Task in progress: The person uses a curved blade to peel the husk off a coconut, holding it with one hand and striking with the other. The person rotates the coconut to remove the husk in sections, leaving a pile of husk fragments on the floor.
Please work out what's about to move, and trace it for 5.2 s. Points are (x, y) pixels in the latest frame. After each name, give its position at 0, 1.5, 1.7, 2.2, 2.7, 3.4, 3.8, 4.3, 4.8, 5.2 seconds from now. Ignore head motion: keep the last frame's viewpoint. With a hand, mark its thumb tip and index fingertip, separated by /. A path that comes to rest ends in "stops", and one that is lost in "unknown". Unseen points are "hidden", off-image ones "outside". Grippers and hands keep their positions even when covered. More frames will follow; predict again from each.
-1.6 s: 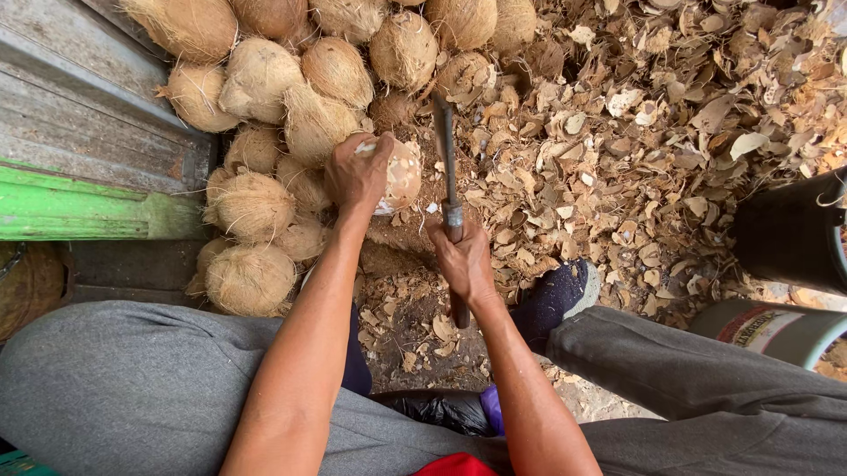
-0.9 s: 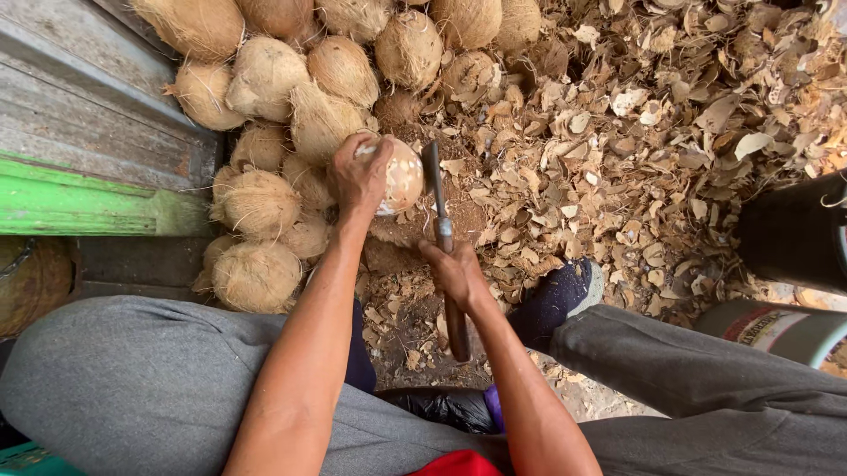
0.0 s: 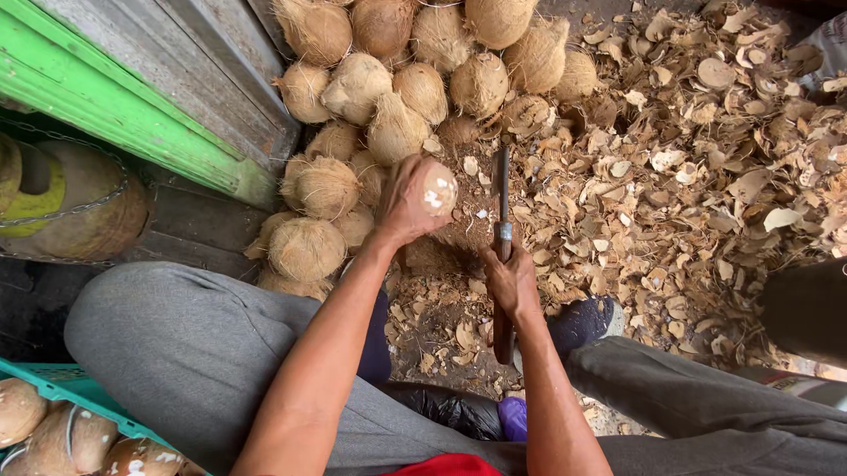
curved blade with wooden handle: (503, 241) (487, 235) (476, 240) (468, 243) (474, 243) (479, 240) (489, 234) (486, 233) (482, 248) (478, 236)
left hand: (449, 224)/(430, 161) (422, 173)/(414, 167) (423, 162)/(416, 168) (424, 158)/(417, 166) (420, 158)/(416, 168) (423, 163)/(421, 168) (437, 160)/(426, 169) (437, 154)/(427, 163) (432, 156)/(427, 164) (439, 158)/(429, 173)
right hand: (485, 245)/(491, 262) (469, 244)/(475, 264) (458, 249)/(470, 269) (453, 248)/(459, 267) (459, 244)/(464, 265) (461, 252)/(469, 266) (468, 239)/(475, 265) (468, 234)/(478, 260) (471, 250)/(473, 266) (461, 239)/(472, 259)

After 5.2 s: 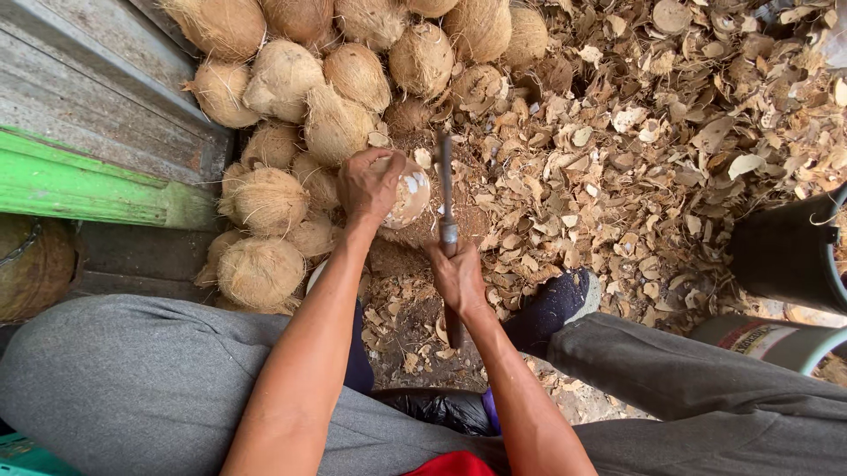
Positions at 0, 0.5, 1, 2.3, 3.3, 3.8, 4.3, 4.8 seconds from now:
curved blade with wooden handle: (449, 234) (447, 240) (458, 239) (448, 236) (469, 233) (448, 235) (462, 237) (459, 241)
left hand: (401, 153)/(393, 167) (402, 155)/(392, 159) (415, 185)/(404, 163) (405, 152)/(391, 160) (413, 171)/(388, 153) (407, 156)/(386, 162) (408, 162)/(386, 153) (400, 156)/(379, 146)
right hand: (431, 240)/(444, 259) (429, 247)/(443, 265) (434, 247)/(447, 261) (435, 249)/(445, 267) (449, 243)/(462, 264) (434, 244)/(446, 263) (441, 253)/(459, 269) (447, 251)/(453, 268)

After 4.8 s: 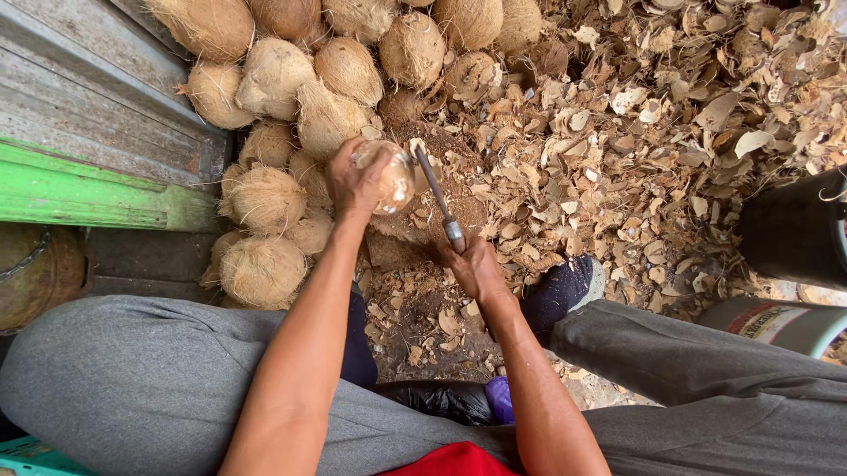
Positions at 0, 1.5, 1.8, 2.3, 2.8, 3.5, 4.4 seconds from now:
curved blade with wooden handle: (454, 234) (436, 218) (444, 234) (445, 231) (441, 225) (450, 225) (430, 239)
left hand: (390, 151)/(370, 141) (395, 164)/(376, 148) (388, 159)/(373, 146) (391, 156)/(363, 147) (384, 147)/(362, 149) (379, 150)/(355, 156) (376, 145)/(353, 158)
right hand: (442, 245)/(450, 262) (424, 234)/(436, 257) (429, 238)/(442, 256) (427, 244)/(441, 257) (425, 244)/(438, 265) (428, 237)/(442, 261) (412, 242)/(423, 263)

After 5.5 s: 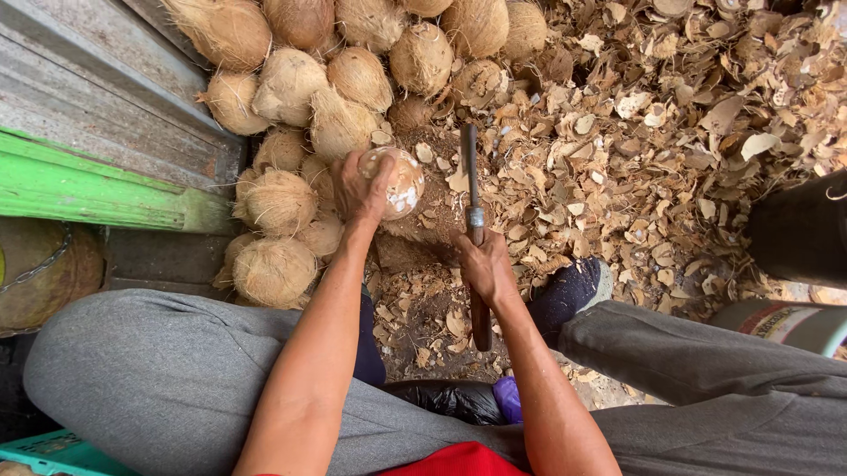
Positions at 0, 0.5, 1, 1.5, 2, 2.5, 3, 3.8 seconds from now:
curved blade with wooden handle: (474, 225) (450, 232) (431, 236) (440, 234) (451, 223) (460, 222) (456, 231) (453, 229)
left hand: (391, 156)/(367, 152) (376, 152)/(371, 167) (379, 147)/(368, 168) (377, 147)/(367, 169) (381, 154)/(367, 173) (380, 153)/(375, 166) (373, 143)/(374, 164) (390, 140)/(396, 166)
right hand: (458, 234)/(463, 239) (436, 242)/(448, 263) (420, 243)/(427, 263) (435, 248)/(436, 263) (438, 239)/(449, 261) (448, 230)/(460, 245) (447, 238)/(453, 256) (443, 244)/(448, 260)

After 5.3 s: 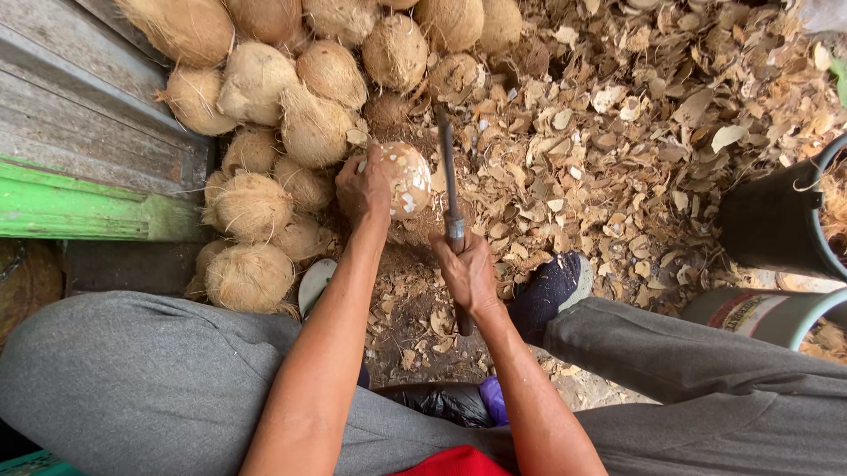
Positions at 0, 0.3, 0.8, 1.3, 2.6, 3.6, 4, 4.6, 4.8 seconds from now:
curved blade with wooden handle: (454, 221) (461, 217) (447, 228) (447, 233) (458, 219) (461, 229) (450, 229) (470, 215) (467, 215)
left hand: (369, 141)/(376, 168) (375, 146)/(368, 157) (394, 151)/(356, 158) (382, 139)/(385, 155) (391, 147)/(378, 158) (423, 199)/(371, 135) (415, 204)/(396, 151) (428, 200)/(401, 140) (432, 204)/(374, 133)
right hand: (440, 237)/(453, 258) (444, 237)/(457, 260) (433, 242)/(447, 258) (441, 245)/(453, 269) (444, 233)/(458, 250) (447, 241)/(457, 260) (438, 240)/(450, 258) (456, 224)/(461, 246) (453, 229)/(468, 248)

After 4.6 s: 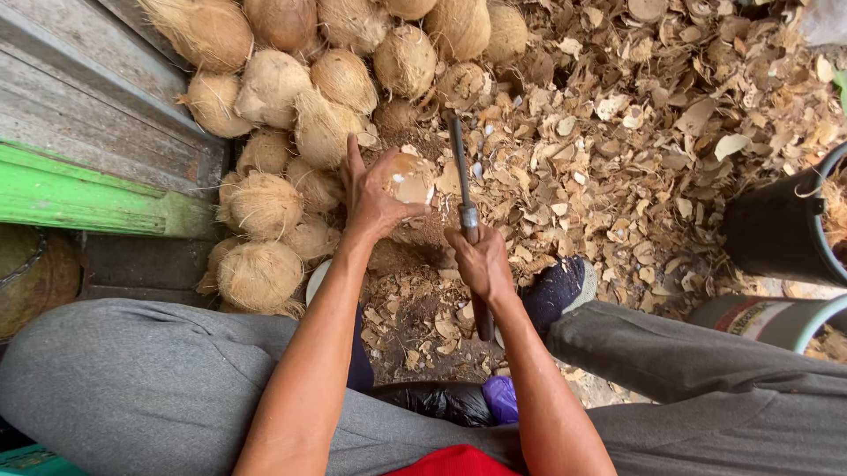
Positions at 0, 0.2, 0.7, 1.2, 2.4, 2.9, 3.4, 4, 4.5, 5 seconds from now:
curved blade with wooden handle: (468, 219) (466, 220) (465, 223) (456, 230) (470, 234) (461, 241) (453, 234) (453, 224) (452, 230) (466, 219)
left hand: (427, 204)/(400, 144) (431, 208)/(374, 137) (431, 210)/(401, 145) (432, 207)/(406, 148) (433, 213)/(400, 145) (430, 205)/(376, 148) (423, 218)/(376, 140) stops
right hand: (454, 228)/(459, 250) (451, 233)/(466, 252) (453, 236)/(459, 254) (451, 240)/(458, 259) (453, 239)/(456, 257) (443, 251)/(450, 262) (441, 246)/(458, 264) (442, 236)/(455, 258) (444, 243)/(453, 259) (451, 235)/(462, 258)

